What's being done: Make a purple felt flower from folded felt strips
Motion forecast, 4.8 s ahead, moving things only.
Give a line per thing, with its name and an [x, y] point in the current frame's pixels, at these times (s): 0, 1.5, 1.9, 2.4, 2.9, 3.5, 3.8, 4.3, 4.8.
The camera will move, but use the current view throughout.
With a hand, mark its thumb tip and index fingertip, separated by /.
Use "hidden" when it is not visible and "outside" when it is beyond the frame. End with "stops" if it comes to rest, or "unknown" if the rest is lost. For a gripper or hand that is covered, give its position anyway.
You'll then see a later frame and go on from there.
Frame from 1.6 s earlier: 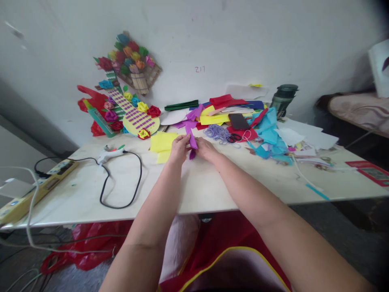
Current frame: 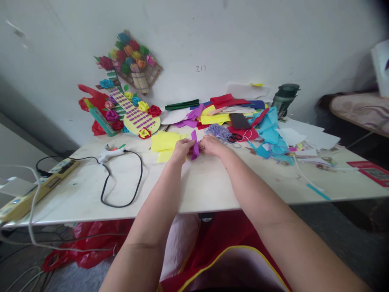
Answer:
bunch of folded purple felt strips: [195, 144] [194, 136] [195, 136] [195, 137] [195, 138] [192, 138] [190, 136] [185, 138] [193, 139]
left hand: [197, 140]/[192, 144] [190, 132]/[187, 138] [192, 135]/[190, 139] [193, 136]/[192, 139] [193, 137]/[193, 140] [193, 138]/[194, 141] [192, 134]/[192, 140] [187, 133]/[184, 142] [195, 134]/[193, 140]
right hand: [202, 149]/[198, 151] [198, 138]/[203, 140] [198, 136]/[203, 139] [198, 136]/[203, 140] [198, 137]/[200, 140] [196, 138]/[195, 140] [194, 141]/[194, 141] [189, 146]/[187, 141] [196, 132]/[195, 133]

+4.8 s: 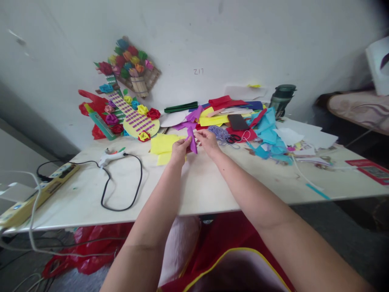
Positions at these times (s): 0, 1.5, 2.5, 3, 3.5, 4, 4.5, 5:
right hand: [195, 134]/[194, 135] [196, 134]/[199, 136] [198, 132]/[200, 134] [199, 132]/[201, 134] [201, 132]/[203, 130] [195, 129]/[199, 141] [195, 133]/[201, 139] [194, 129]/[198, 140]

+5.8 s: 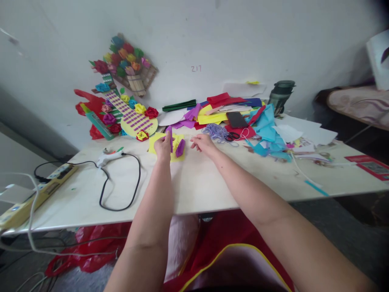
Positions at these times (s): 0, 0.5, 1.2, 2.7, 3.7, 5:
bunch of folded purple felt strips: [170, 138] [173, 142] [178, 144] [180, 140] [189, 141] [191, 137]
folded purple felt strip: [181, 148] [180, 149] [182, 148] [191, 138] hidden hidden
left hand: [169, 130]/[173, 139] [174, 135]/[176, 145] [179, 137]/[179, 147] [180, 132]/[180, 138] [186, 138]/[186, 141] [189, 138]/[189, 141]
right hand: [192, 139]/[191, 142] [186, 146]/[181, 142] [186, 148]/[182, 145] [188, 137]/[191, 139] [190, 139]/[191, 143] [192, 140]/[190, 144]

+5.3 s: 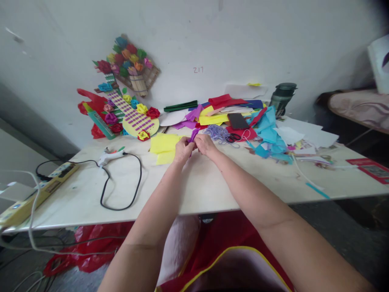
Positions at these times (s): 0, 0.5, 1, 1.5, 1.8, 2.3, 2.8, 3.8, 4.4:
bunch of folded purple felt strips: [193, 137] [191, 141] [194, 145] [195, 147] [195, 147] [188, 140] stops
left hand: [193, 144]/[193, 141] [192, 141]/[193, 139] [194, 143]/[200, 141] [196, 145]/[199, 142] [196, 142]/[199, 143] [187, 138]/[189, 137] [185, 137]/[187, 138] [189, 136]/[190, 140] [190, 135]/[190, 141]
right hand: [197, 138]/[193, 145] [201, 130]/[198, 135] [196, 127]/[196, 125] [198, 132]/[198, 129] [198, 130]/[197, 127] [197, 131]/[199, 135] [189, 140]/[190, 142] [190, 141]/[192, 144] [192, 142]/[193, 145]

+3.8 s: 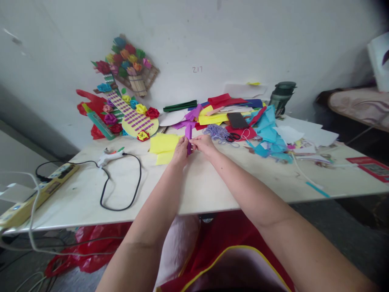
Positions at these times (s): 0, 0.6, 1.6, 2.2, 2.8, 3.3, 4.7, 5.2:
left hand: [189, 136]/[189, 140] [189, 134]/[189, 141] [193, 136]/[193, 136] [194, 137]/[192, 133] [195, 138]/[192, 131] [198, 138]/[193, 132] [198, 137]/[196, 142] [192, 134]/[190, 142]
right hand: [189, 141]/[191, 144] [191, 142]/[192, 145] [196, 132]/[195, 134] [197, 133]/[197, 136] [197, 133]/[197, 136] [196, 131]/[198, 133] [194, 131]/[199, 137] [203, 120]/[202, 131]

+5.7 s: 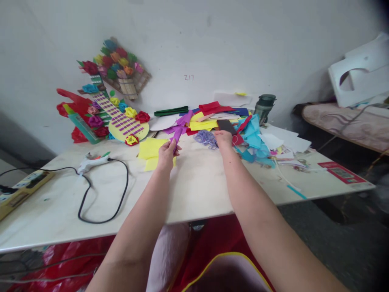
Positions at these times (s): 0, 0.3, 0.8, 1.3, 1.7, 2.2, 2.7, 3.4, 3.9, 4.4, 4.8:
right hand: [214, 137]/[211, 135] [205, 144]/[200, 141] [207, 128]/[205, 127] [214, 125]/[212, 120] [211, 129]/[209, 128] [223, 137]/[220, 136] [216, 138]/[214, 137] [211, 140]/[209, 140] [209, 133]/[207, 134] [209, 129]/[208, 130] [206, 140]/[201, 137]

